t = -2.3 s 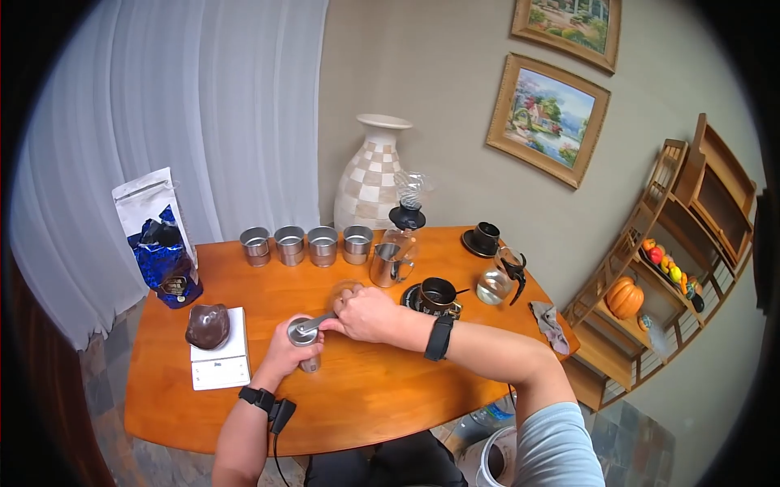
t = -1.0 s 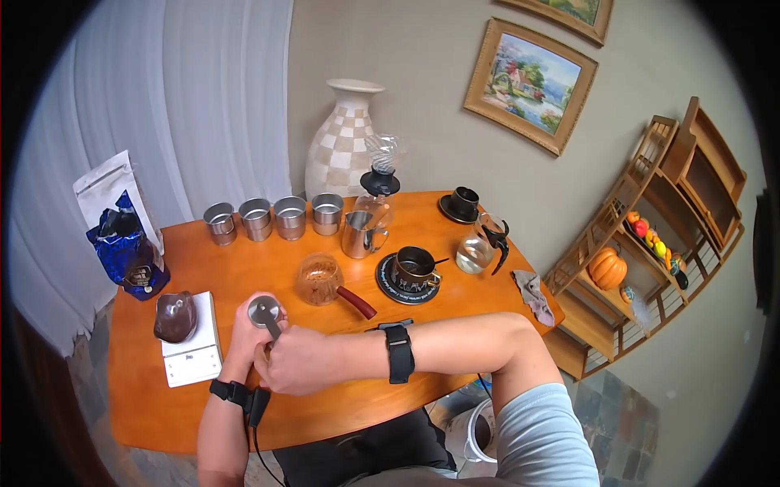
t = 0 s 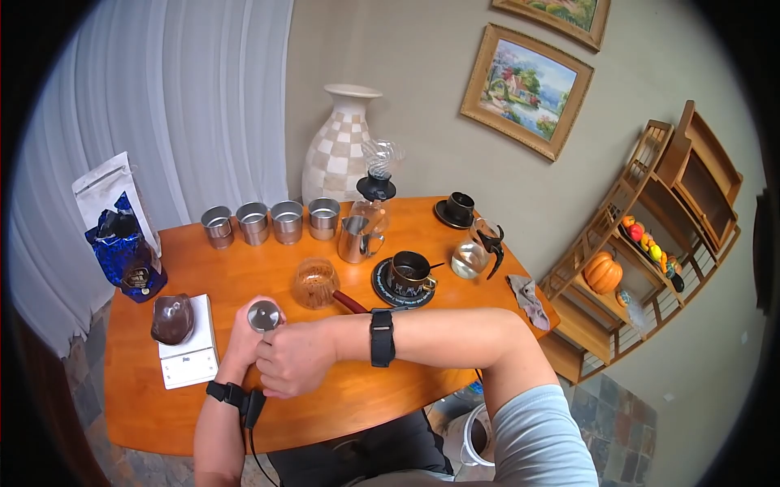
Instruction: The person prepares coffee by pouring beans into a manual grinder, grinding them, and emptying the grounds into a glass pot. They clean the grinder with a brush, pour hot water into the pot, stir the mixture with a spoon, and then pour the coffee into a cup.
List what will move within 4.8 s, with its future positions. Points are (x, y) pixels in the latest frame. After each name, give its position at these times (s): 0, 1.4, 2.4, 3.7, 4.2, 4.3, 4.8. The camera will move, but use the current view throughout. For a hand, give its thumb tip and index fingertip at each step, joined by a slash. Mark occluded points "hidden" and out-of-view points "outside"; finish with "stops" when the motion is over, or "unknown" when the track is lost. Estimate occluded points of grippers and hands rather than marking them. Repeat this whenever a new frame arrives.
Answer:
left hand: (281, 323)/(275, 316) (292, 336)/(285, 321) (294, 349)/(289, 329) (280, 323)/(271, 306) (277, 321)/(268, 305) (277, 322)/(269, 305) (279, 327)/(272, 309)
right hand: (273, 393)/(284, 369) (199, 288)/(225, 281) (253, 284)/(251, 274) (316, 293)/(322, 294) (306, 325)/(294, 303) (298, 333)/(295, 311) (317, 357)/(312, 336)

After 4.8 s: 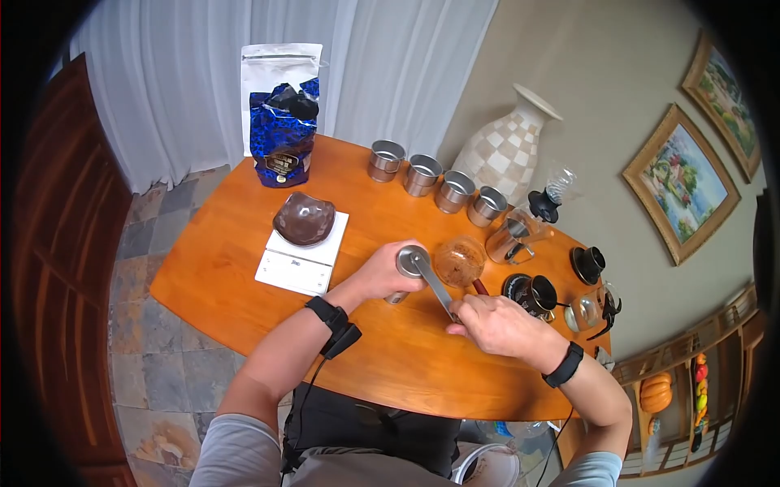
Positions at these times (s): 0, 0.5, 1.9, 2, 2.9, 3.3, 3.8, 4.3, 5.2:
left hand: (425, 286)/(425, 266) (421, 264)/(426, 267) (425, 281)/(422, 264) (425, 280)/(423, 263) (426, 280)/(423, 261) (426, 278)/(423, 258) (422, 284)/(420, 266) (433, 288)/(434, 266) (426, 280)/(424, 263)
right hand: (452, 333)/(460, 313) (358, 318)/(375, 301) (455, 228)/(464, 227) (461, 238)/(469, 235) (462, 308)/(464, 279) (411, 331)/(411, 298) (348, 300)/(364, 283) (358, 218)/(376, 210) (453, 221)/(465, 222)

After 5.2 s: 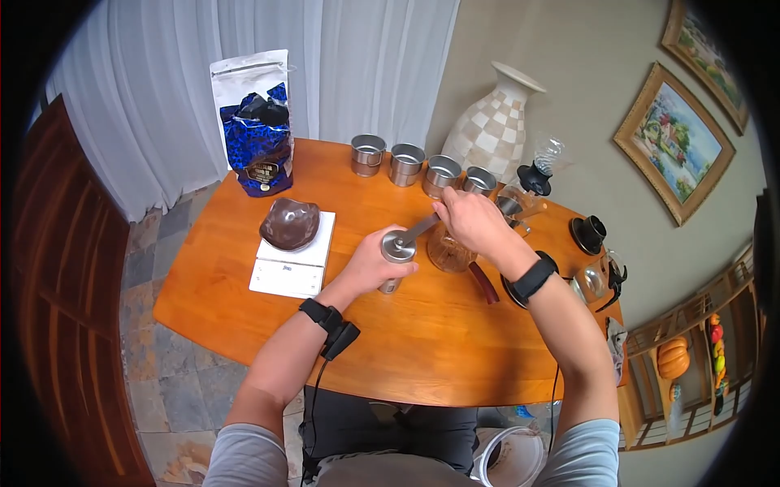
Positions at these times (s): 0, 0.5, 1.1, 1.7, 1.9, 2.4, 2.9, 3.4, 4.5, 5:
left hand: (416, 269)/(412, 252) (411, 259)/(406, 241) (411, 255)/(403, 238) (418, 270)/(414, 253) (422, 266)/(420, 247) (425, 275)/(418, 253) (423, 275)/(416, 256) (421, 273)/(417, 255) (418, 266)/(411, 247) (414, 266)/(408, 247)
right hand: (438, 205)/(451, 205) (455, 251)/(468, 249) (381, 318)/(392, 296) (328, 290)/(344, 268) (322, 244)/(340, 224) (373, 192)/(393, 188) (409, 191)/(424, 191) (422, 196)/(435, 197) (463, 264)/(476, 256) (418, 317)/(435, 302)

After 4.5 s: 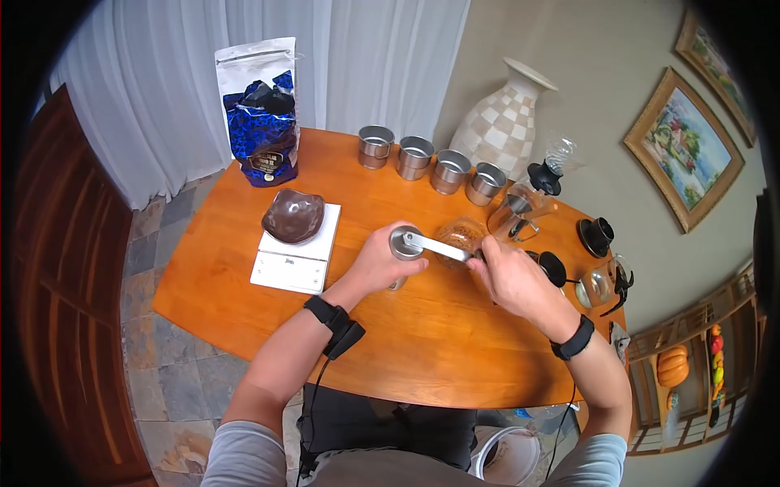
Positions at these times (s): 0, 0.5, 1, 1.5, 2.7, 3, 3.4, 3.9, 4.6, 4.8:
right hand: (471, 264)/(485, 257) (424, 319)/(442, 304) (351, 302)/(365, 283) (347, 202)/(365, 193) (465, 264)/(481, 255) (448, 298)/(463, 285) (366, 314)/(378, 293) (320, 242)/(336, 226) (414, 184)/(428, 180) (444, 201)/(458, 197)

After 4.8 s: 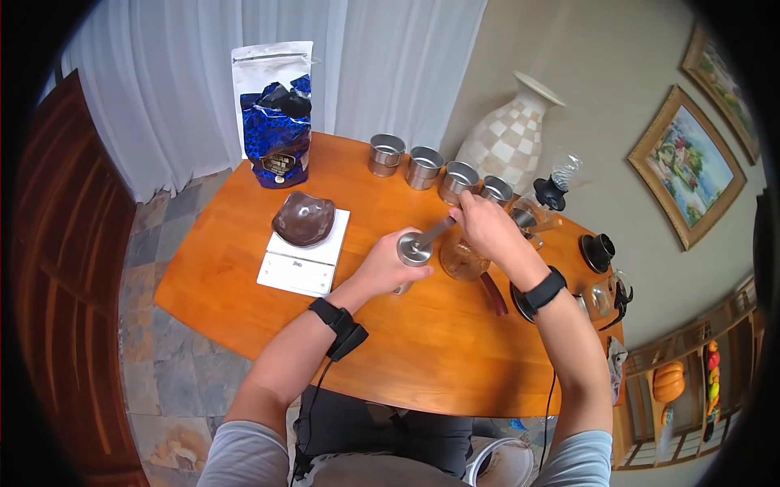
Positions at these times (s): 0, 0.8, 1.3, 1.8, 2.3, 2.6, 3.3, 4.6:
right hand: (453, 212)/(467, 209) (472, 236)/(487, 235) (478, 257)/(493, 253) (429, 318)/(447, 305) (345, 293)/(358, 274) (329, 247)/(343, 233) (444, 202)/(458, 200) (366, 309)/(376, 289)

